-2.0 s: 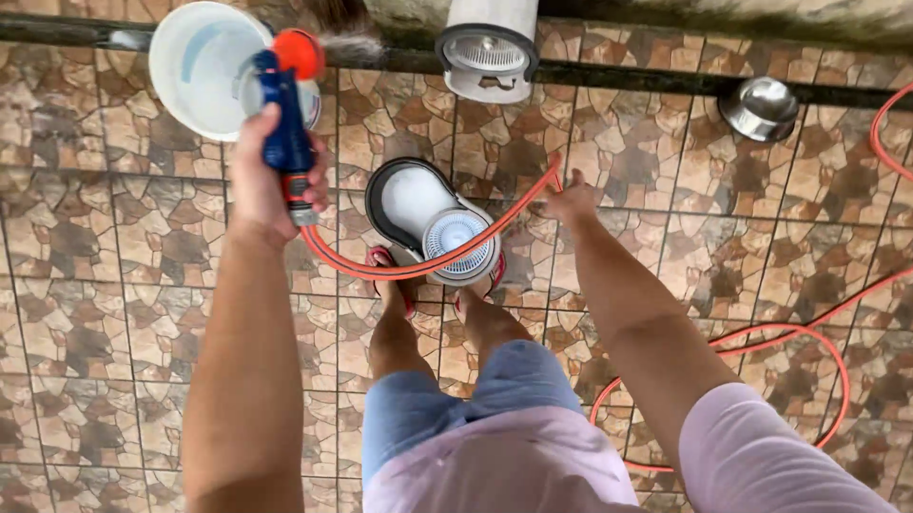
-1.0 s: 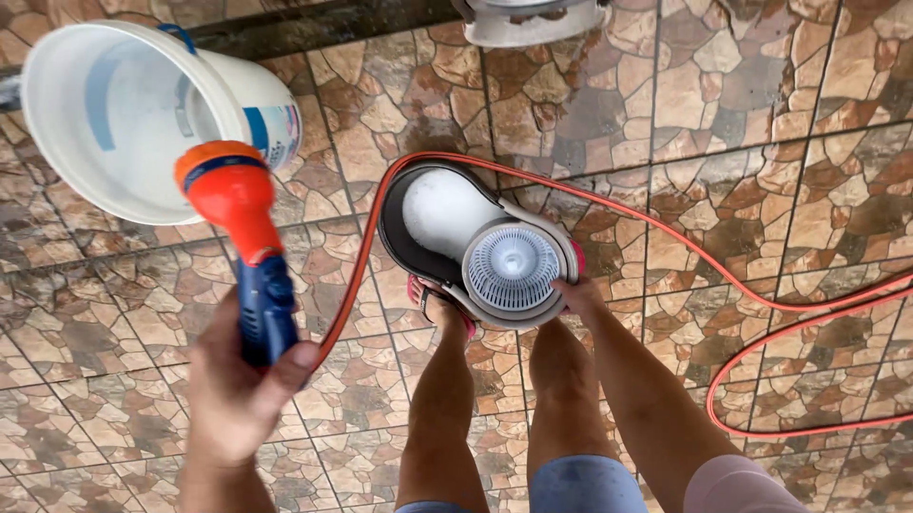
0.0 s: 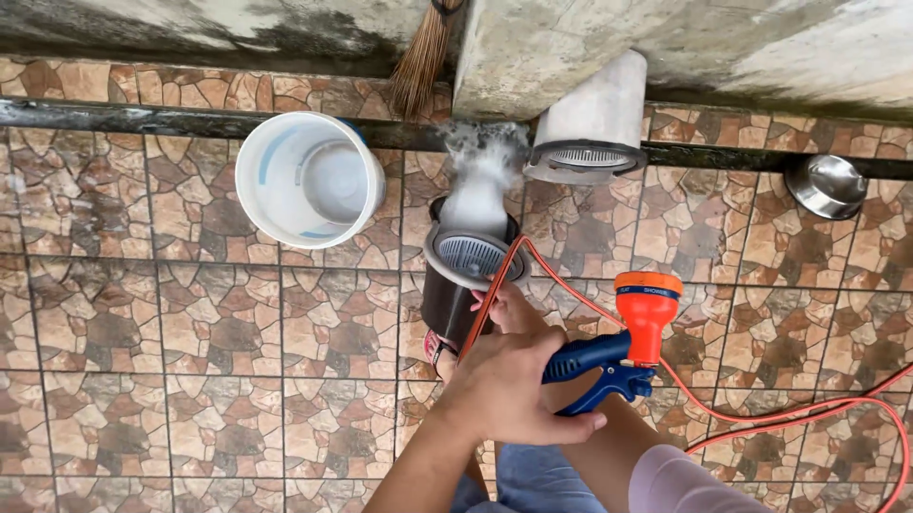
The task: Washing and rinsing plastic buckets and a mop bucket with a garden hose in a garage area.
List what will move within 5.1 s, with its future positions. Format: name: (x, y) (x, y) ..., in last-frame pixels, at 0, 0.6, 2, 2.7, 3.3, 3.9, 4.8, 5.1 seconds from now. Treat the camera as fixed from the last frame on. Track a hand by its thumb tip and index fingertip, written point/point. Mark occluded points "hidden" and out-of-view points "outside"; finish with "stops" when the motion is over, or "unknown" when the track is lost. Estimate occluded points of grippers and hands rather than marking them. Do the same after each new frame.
black spin mop bucket with grey basket: (468, 271) (470, 237) (540, 335) (784, 365) (804, 190) (713, 137) (669, 111) (673, 112)
orange garden hose with orange and blue spray nozzle: (621, 349) (676, 281) (657, 62) (621, 355) (661, 326) (762, 342) (750, 343) (768, 347)
left hand: (590, 430)/(541, 376) (646, 379)/(576, 314) (609, 244)/(643, 90) (585, 427)/(579, 371) (675, 398)/(651, 348) (794, 398)/(737, 347) (781, 396)/(732, 365) (793, 406)/(748, 373)
right hand: (486, 293)/(478, 285) (501, 245)/(494, 247) (597, 372)/(597, 374) (838, 381)/(850, 382) (836, 211)/(853, 196) (720, 169)/(710, 162) (689, 151)/(688, 142) (719, 150)/(706, 115)

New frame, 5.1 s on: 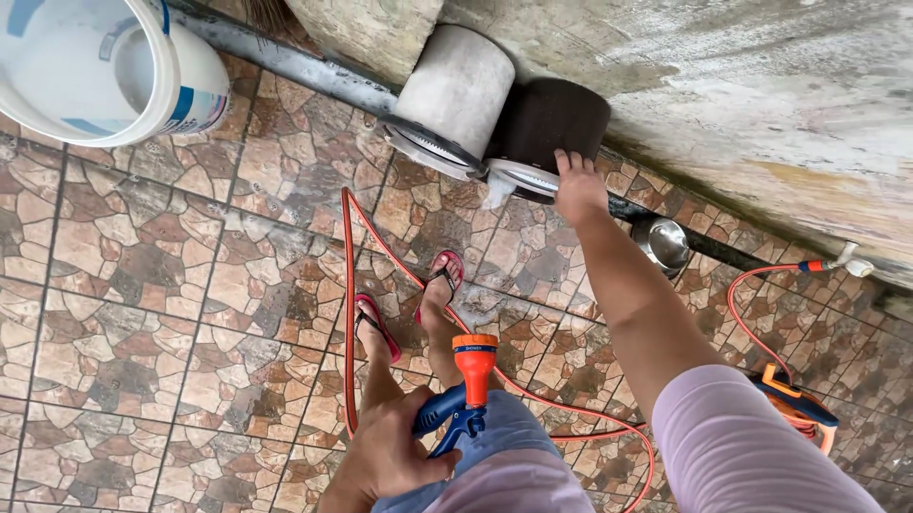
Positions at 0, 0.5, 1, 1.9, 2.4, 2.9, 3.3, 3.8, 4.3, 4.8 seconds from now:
orange garden hose with orange and blue spray nozzle: (465, 398) (470, 415) outside outside outside outside outside outside outside outside
left hand: (451, 460)/(439, 417) (442, 474)/(435, 428) outside outside outside outside outside outside outside outside
right hand: (559, 191)/(558, 152) (570, 442)/(595, 433) outside outside outside outside outside outside outside outside

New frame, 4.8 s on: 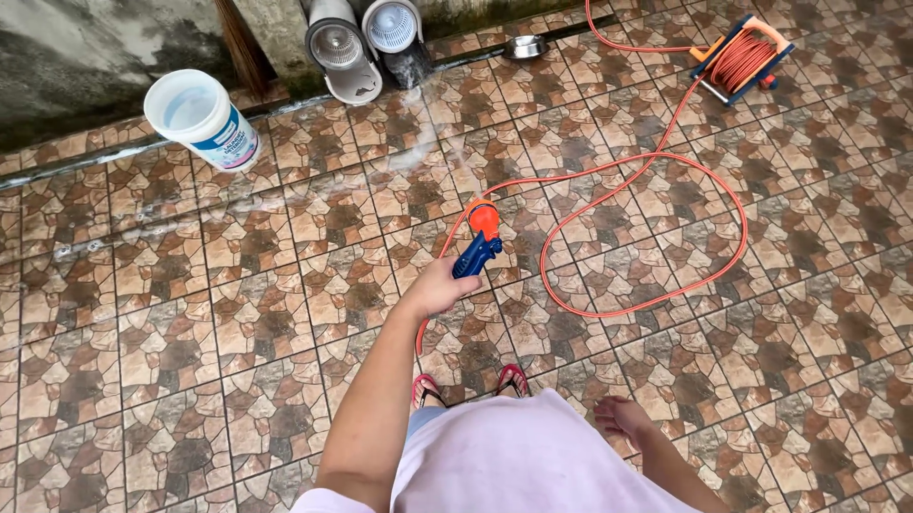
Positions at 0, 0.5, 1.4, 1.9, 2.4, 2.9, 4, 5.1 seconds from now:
orange garden hose with orange and blue spray nozzle: (481, 239) (468, 248) (486, 269) (475, 351) (423, 303) (459, 236) (474, 306) (528, 229)
left hand: (481, 282)/(470, 281) (469, 291)/(455, 290) (480, 317)/(467, 315) (450, 423)/(443, 403) (425, 365)/(417, 360) (464, 281)/(455, 266) (347, 273)/(350, 276) unknown
right hand: (603, 399)/(597, 399) (596, 400)/(591, 405) (494, 239)/(493, 209) (491, 166)/(492, 156) (459, 155)/(451, 163) (442, 251)/(436, 256) (481, 332)/(497, 322) (520, 249)/(529, 259)

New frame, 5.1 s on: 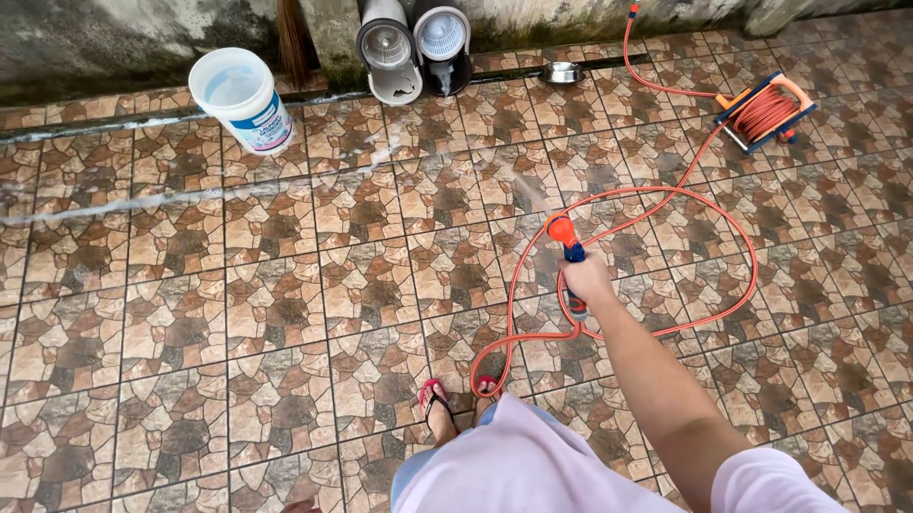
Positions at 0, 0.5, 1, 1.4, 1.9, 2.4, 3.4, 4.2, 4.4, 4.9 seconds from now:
orange garden hose with orange and blue spray nozzle: (569, 245) (593, 239) (602, 239) (603, 234) (603, 234) (589, 240) (601, 225) (607, 191) (606, 183) (613, 171)
right hand: (560, 263)/(566, 274) (580, 254)/(584, 263) (592, 256)/(594, 262) (588, 251)/(591, 256) (588, 250)/(590, 257) (575, 254)/(577, 263) (586, 241)/(586, 246) (593, 209)/(594, 215) (593, 200)/(593, 205) (599, 192)/(600, 197)

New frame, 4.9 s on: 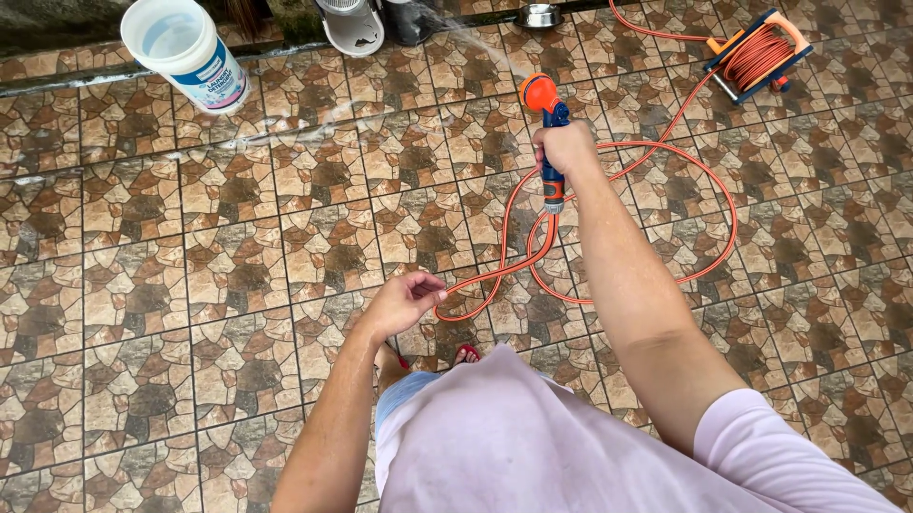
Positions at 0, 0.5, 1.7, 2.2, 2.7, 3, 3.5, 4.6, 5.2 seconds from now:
orange garden hose with orange and blue spray nozzle: (551, 114) (584, 193) (470, 243) (542, 209) (548, 197) (543, 189) (546, 190) (538, 187) (551, 189)
left hand: (445, 296)/(444, 290) (452, 301)/(451, 294) (445, 299)/(444, 294) (428, 304)/(427, 299) (447, 294)/(447, 289) (446, 300)/(444, 292) (446, 304)/(443, 297) stops
right hand: (537, 139)/(538, 144) (571, 207)/(566, 208) (476, 262)/(482, 258) (531, 226)/(537, 233) (537, 210)/(540, 220) (532, 204)/(532, 212) (536, 205)/(537, 214) (526, 205)/(526, 212) (537, 204)/(539, 210)

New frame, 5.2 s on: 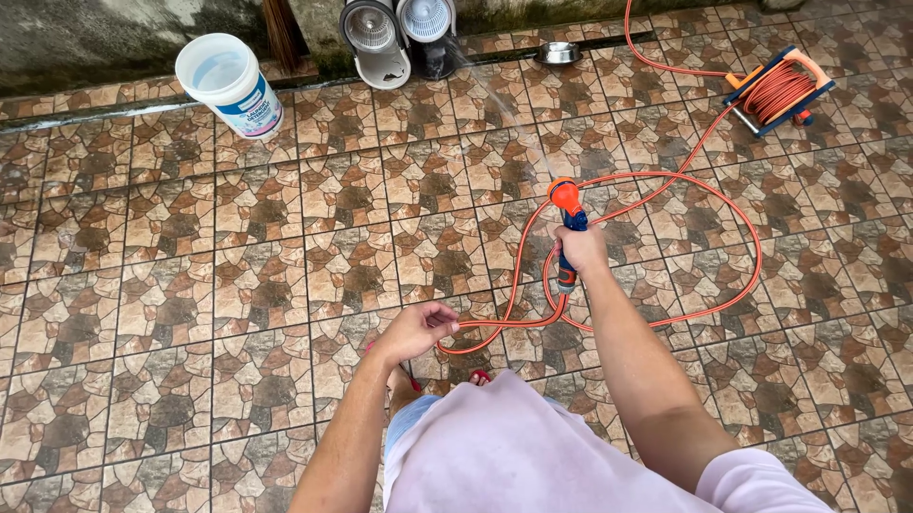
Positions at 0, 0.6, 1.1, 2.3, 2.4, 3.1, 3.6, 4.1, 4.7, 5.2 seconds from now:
orange garden hose with orange and blue spray nozzle: (571, 217) (574, 215) (574, 227) (572, 214) (572, 219) (541, 233) (534, 236) (483, 249) (437, 266) (430, 272)
left hand: (458, 328)/(457, 320) (461, 328)/(459, 322) (463, 330)/(461, 323) (460, 331)/(460, 323) (460, 331)/(459, 323) (460, 334)/(458, 327) (458, 334)/(457, 326) (425, 350)/(424, 344) (335, 379)/(339, 372) (318, 387)/(323, 379)
right hand: (557, 230)/(559, 237) (560, 229)/(560, 233) (560, 241)/(561, 246) (559, 229)/(558, 235) (557, 233)/(557, 239) (529, 248)/(531, 254) (524, 252)/(525, 258) (474, 262)/(482, 264) (427, 282)/(432, 292) (418, 286)/(423, 296)

